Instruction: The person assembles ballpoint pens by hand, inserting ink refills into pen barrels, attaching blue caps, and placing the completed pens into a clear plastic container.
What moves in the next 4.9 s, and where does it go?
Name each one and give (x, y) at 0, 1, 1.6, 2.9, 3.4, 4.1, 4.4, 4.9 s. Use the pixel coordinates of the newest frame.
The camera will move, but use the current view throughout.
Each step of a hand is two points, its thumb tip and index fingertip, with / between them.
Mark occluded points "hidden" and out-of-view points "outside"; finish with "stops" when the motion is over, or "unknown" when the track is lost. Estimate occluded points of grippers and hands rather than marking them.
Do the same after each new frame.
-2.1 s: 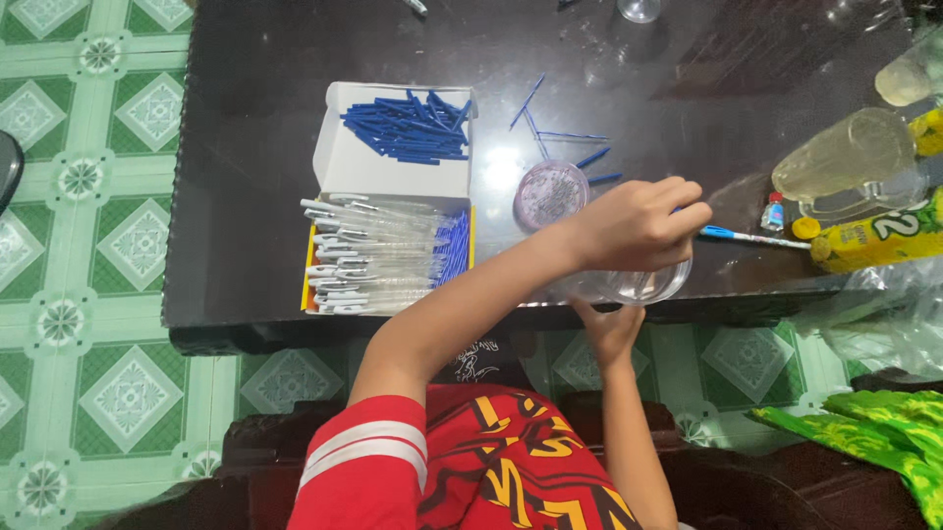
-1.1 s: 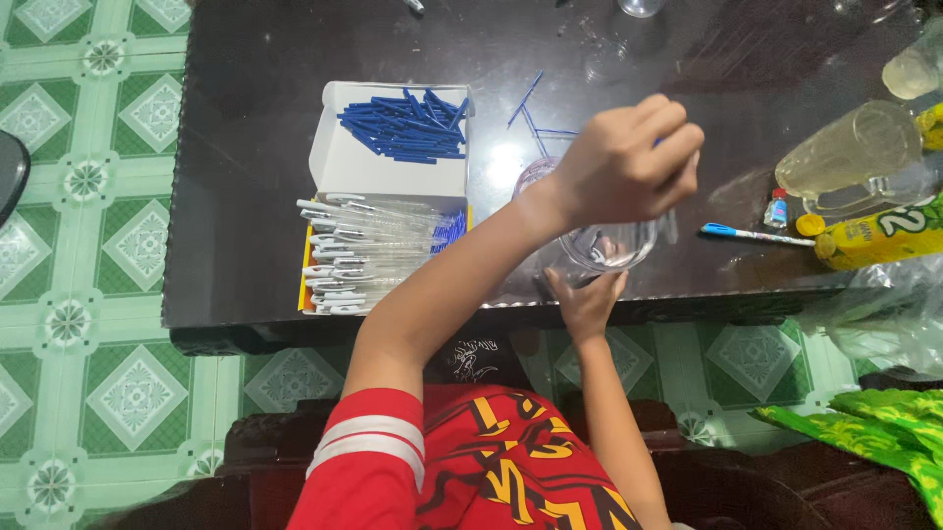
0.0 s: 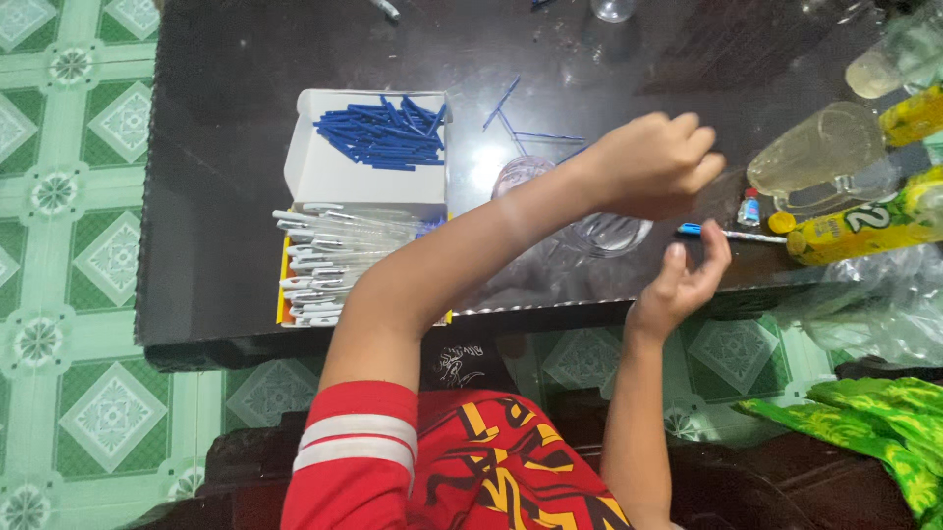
bunch of white and clear pens: (619, 228) hidden (452, 367) (446, 430) (495, 330) (468, 335) (451, 367) (459, 384)
left hand: (687, 188)/(697, 169) (769, 189)/(698, 200) (421, 314)/(427, 304) (408, 408)/(398, 440) (306, 186)/(308, 197) (423, 326)/(422, 319) (401, 373)/(403, 357) (404, 407)/(405, 398)
right hand: (676, 244)/(706, 226) (538, 267)/(550, 210) (448, 404)/(434, 411) (478, 433)/(448, 405) (494, 342)/(496, 348) (474, 351)/(469, 355) (452, 380)/(453, 377) (462, 397)/(471, 405)

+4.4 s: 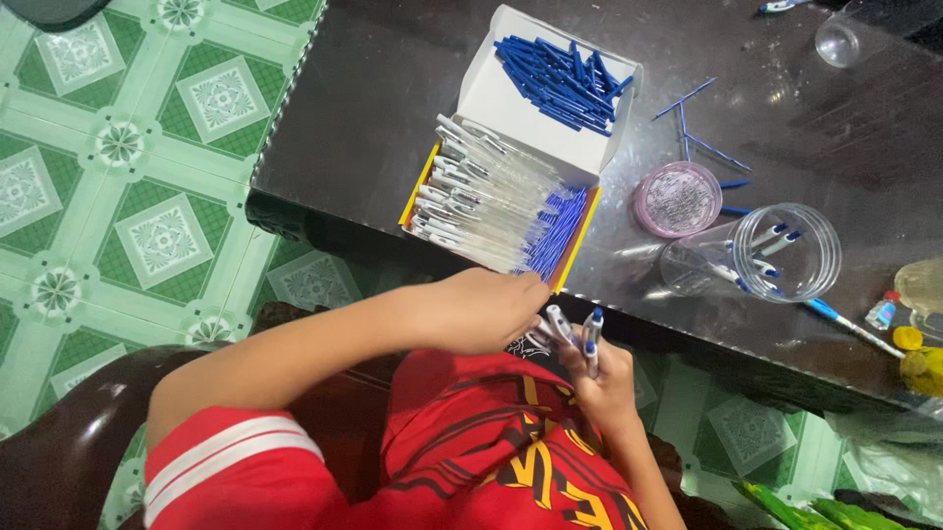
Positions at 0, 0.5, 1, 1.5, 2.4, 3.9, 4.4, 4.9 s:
bunch of white and clear pens: (575, 336) (573, 355) (569, 352) (559, 382) (616, 327) (652, 298) (651, 312) (616, 320)
blue pen cap piece: hidden hidden hidden hidden (561, 277) (581, 122) stops
left hand: (534, 321)/(535, 306) (522, 353)/(531, 346) (535, 355)/(526, 345) (518, 377)/(504, 374) (567, 285)/(562, 274) (556, 137)/(550, 122) (609, 277)/(609, 268) (585, 261)/(563, 282)
right hand: (564, 348)/(562, 345) (558, 367)/(561, 378) (555, 372)/(558, 369) (547, 398)/(561, 411) (618, 338)/(617, 334) (637, 302)/(636, 297) (627, 322)/(622, 328) (630, 308)/(630, 298)

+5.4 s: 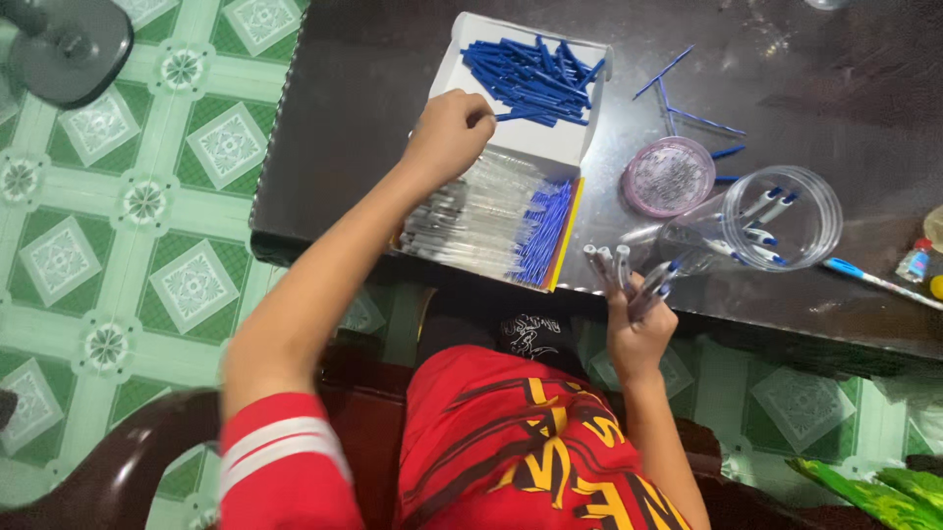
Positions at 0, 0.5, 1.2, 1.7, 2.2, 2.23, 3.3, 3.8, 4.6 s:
bunch of white and clear pens: (629, 283) (595, 303) (549, 376) (578, 345) (572, 386) (574, 383) (588, 319) (594, 296) (557, 385)
blue pen cap piece: hidden hidden hidden hidden hidden hidden (634, 229) (531, 53) hidden
left hand: (484, 118)/(490, 134) (625, 252)/(626, 252) (546, 353)/(511, 346) (565, 313)/(533, 323) (561, 335)/(531, 322) (561, 332)/(532, 318) (655, 238)/(626, 224) (526, 59)/(533, 56) (562, 362)/(566, 345)
right hand: (613, 284)/(620, 267) (581, 324)/(582, 336) (575, 393)/(559, 372) (579, 355)/(586, 321) (582, 402)/(560, 410) (586, 400)/(564, 409) (580, 324)/(571, 314) (587, 303)/(576, 285) (562, 376)/(575, 392)

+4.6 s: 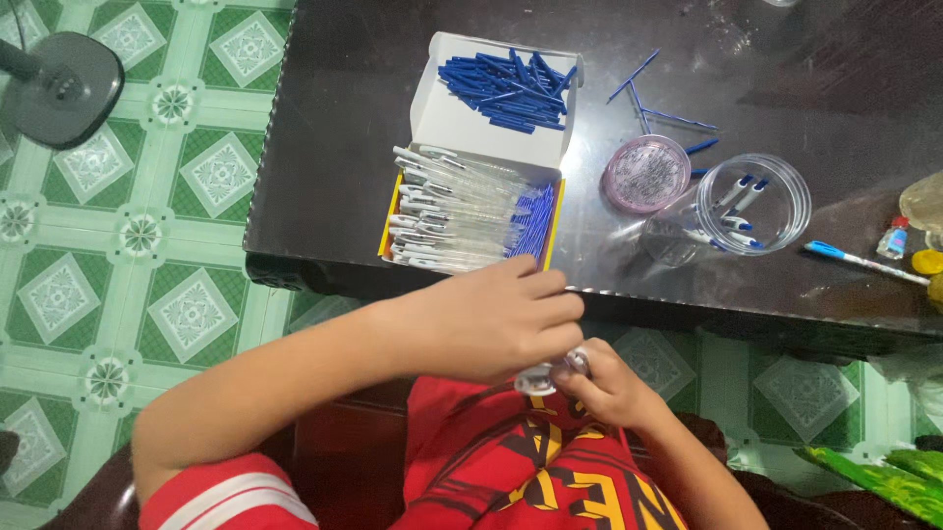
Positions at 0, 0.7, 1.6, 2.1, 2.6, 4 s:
bunch of white and clear pens: (553, 374) (574, 294) (595, 246) (541, 361) (527, 344) (641, 264)
left hand: (553, 349)/(557, 331) (561, 284)/(531, 295) (571, 152)/(553, 126) (560, 320)/(553, 332) (518, 271)/(511, 290) (559, 225)/(576, 232)
right hand: (557, 367)/(572, 383) (568, 303)/(569, 285) (586, 259)/(584, 278) (516, 397)/(527, 390) (678, 243)/(745, 219) (659, 248)/(661, 260)

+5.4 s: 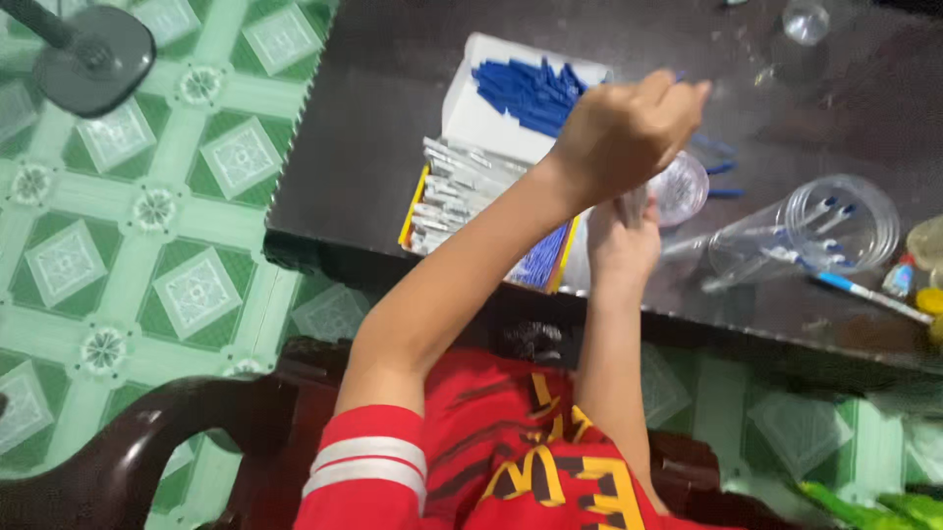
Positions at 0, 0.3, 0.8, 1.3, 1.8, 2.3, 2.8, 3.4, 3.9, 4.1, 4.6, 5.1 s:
bunch of white and clear pens: (634, 199) (631, 191) (618, 200) (598, 209) (603, 212) (605, 212) (626, 224) (620, 220) (618, 220) (623, 224) (603, 219) (603, 219)
bunch of blue ink refills: hidden (618, 154) (615, 165) (573, 162) (596, 186) (592, 168) (610, 183) (604, 189) (616, 195) (612, 192) (602, 184) (604, 190)
left hand: (708, 95)/(671, 120) (652, 44)/(623, 85) (649, 57)/(612, 103) (571, 44)/(546, 97) (620, 90)/(589, 134) (600, 52)/(578, 101) (629, 53)/(590, 110) (602, 65)/(565, 130) (621, 83)/(590, 128) (658, 113)/(655, 116) (620, 77)/(586, 129) (616, 77)/(573, 135)
right hand: (645, 190)/(651, 163) (656, 195)/(659, 190) (650, 203)/(651, 199) (629, 208)/(629, 205) (624, 209)/(627, 208) (634, 210)/(636, 205) (670, 226)/(668, 239) (653, 219)/(655, 228) (648, 214)/(655, 228) (647, 216)/(656, 232) (634, 214)/(642, 206) (632, 213)/(627, 195)

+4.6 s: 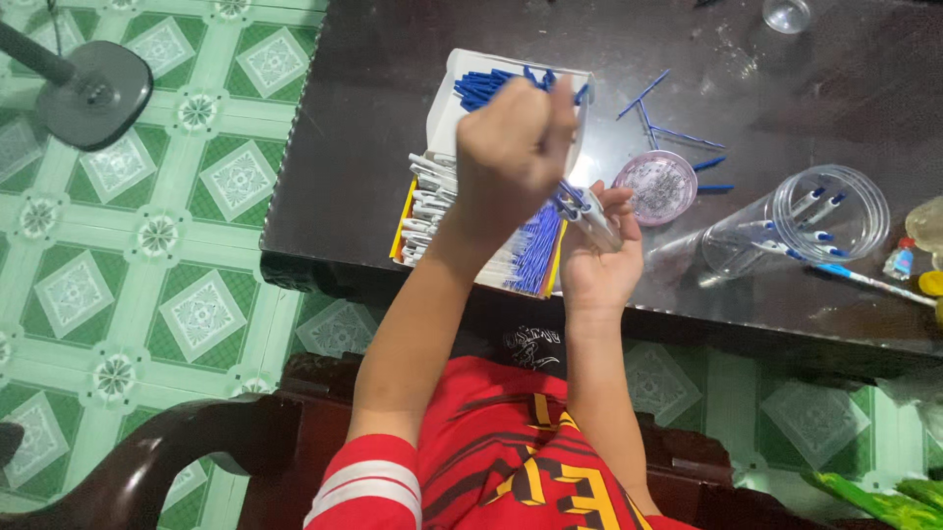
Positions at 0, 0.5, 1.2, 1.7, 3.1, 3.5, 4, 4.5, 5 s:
bunch of white and clear pens: (592, 221) (593, 221) (599, 220) (603, 223) (612, 229) (612, 225) (605, 225) (595, 226) (610, 230)
bunch of blue ink refills: (567, 193) (568, 198) (577, 203) (595, 209) (599, 215) (601, 207) (615, 192) (598, 191) (614, 175)
left hand: (571, 89)/(546, 141) (567, 89)/(533, 148) (580, 93)/(542, 153) (612, 103)/(573, 160) (598, 100)/(566, 164) (566, 108)/(538, 176) (597, 96)/(566, 155) (575, 105)/(556, 154) (588, 91)/(572, 136)
right hand: (623, 213)/(630, 205) (621, 213)/(615, 196) (629, 213)/(621, 195) (630, 213)/(629, 202) (644, 220)/(649, 234) (642, 220)/(635, 203) (626, 217)/(625, 205) (609, 219)/(611, 211) (634, 236)/(629, 218)

